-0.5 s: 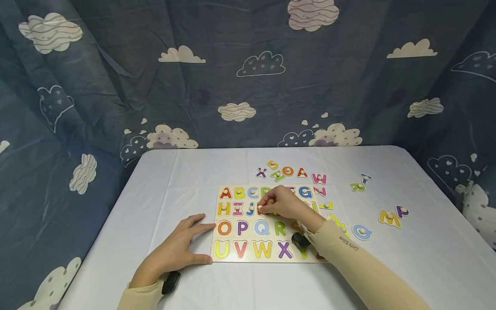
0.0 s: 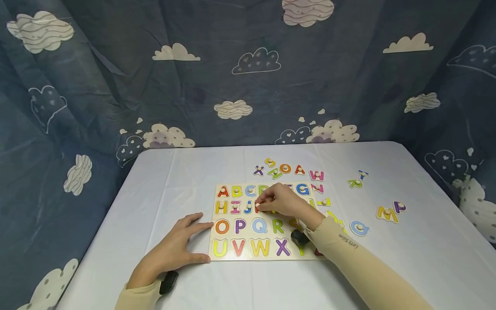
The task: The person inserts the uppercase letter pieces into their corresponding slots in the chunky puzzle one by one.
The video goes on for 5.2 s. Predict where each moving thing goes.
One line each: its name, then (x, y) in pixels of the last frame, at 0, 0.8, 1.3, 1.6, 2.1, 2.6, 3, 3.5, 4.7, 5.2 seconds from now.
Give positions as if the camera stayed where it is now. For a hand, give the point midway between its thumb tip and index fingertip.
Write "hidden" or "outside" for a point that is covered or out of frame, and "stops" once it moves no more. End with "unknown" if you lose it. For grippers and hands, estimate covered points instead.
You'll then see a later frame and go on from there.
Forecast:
yellow-green letter L piece: (324, 203) (324, 203) (324, 203) (324, 202) (327, 201) (328, 202) (329, 203) (322, 199) (274, 207) (273, 207)
right hand: (264, 207) (312, 192) (329, 201) (328, 203) (333, 204) (333, 202) (333, 202) (327, 198) (280, 205) (278, 206)

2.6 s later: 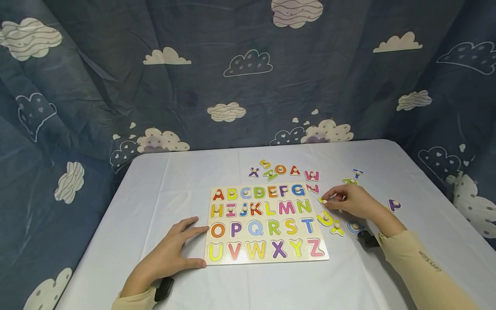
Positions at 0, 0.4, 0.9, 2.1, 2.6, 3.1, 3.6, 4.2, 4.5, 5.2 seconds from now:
yellow-green letter L piece: (323, 201) (324, 203) (317, 199) (269, 209) stops
right hand: (328, 202) (328, 202) (322, 198) (275, 207) (273, 208) (274, 208) (274, 207) (310, 177) (319, 173) (318, 176)

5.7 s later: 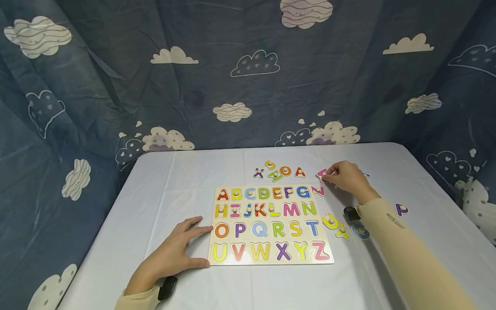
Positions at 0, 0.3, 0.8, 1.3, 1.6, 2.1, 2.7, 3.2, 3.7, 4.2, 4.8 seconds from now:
pink letter M piece: (322, 175) (323, 175) (323, 175) (323, 177) (323, 177) (324, 177) (316, 189) (301, 202) (290, 208) stops
right hand: (331, 178) (332, 178) (331, 177) (331, 176) (330, 176) (331, 176) (323, 190) (309, 201) (298, 207) (297, 208) (294, 193)

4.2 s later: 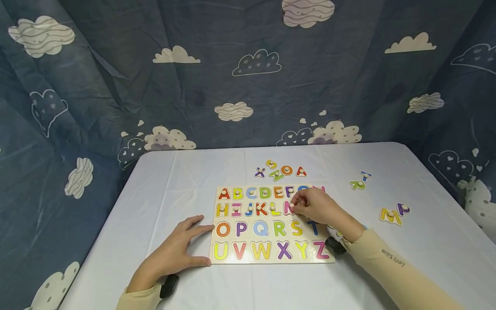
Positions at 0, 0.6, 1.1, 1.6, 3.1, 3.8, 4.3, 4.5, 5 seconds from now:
green letter N piece: (277, 175) (277, 175) (277, 175) (276, 174) (275, 173) (273, 175) (274, 173) (281, 173) (301, 191)
right hand: (299, 207) (295, 192) (287, 174) (283, 174) (283, 174) (281, 175) (283, 174) (288, 175) (309, 192)

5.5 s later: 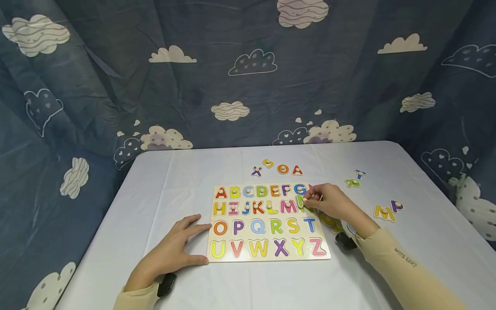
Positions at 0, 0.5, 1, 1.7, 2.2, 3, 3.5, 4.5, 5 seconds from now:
orange letter O piece: (283, 170) (283, 170) (283, 170) (283, 170) (283, 170) (283, 170) (282, 168) (279, 168) (267, 182)
right hand: (311, 201) (312, 205) (314, 205) (360, 220) (371, 209) (306, 170) (291, 169) (287, 169) (275, 183)

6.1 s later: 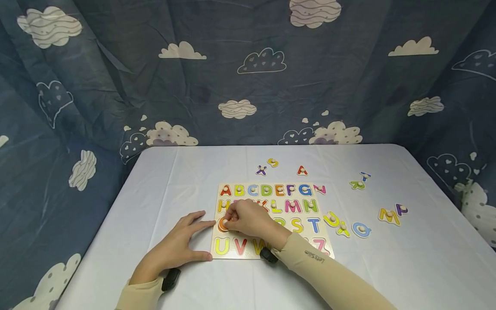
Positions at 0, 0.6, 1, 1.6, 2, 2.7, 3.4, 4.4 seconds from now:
purple letter P piece: (401, 209) (401, 209) (401, 209) (402, 210) (402, 210) (403, 210) (360, 201) (263, 216)
right hand: (234, 224) (235, 224) (280, 201) (386, 195) (408, 205) (413, 210) (365, 200) (270, 215)

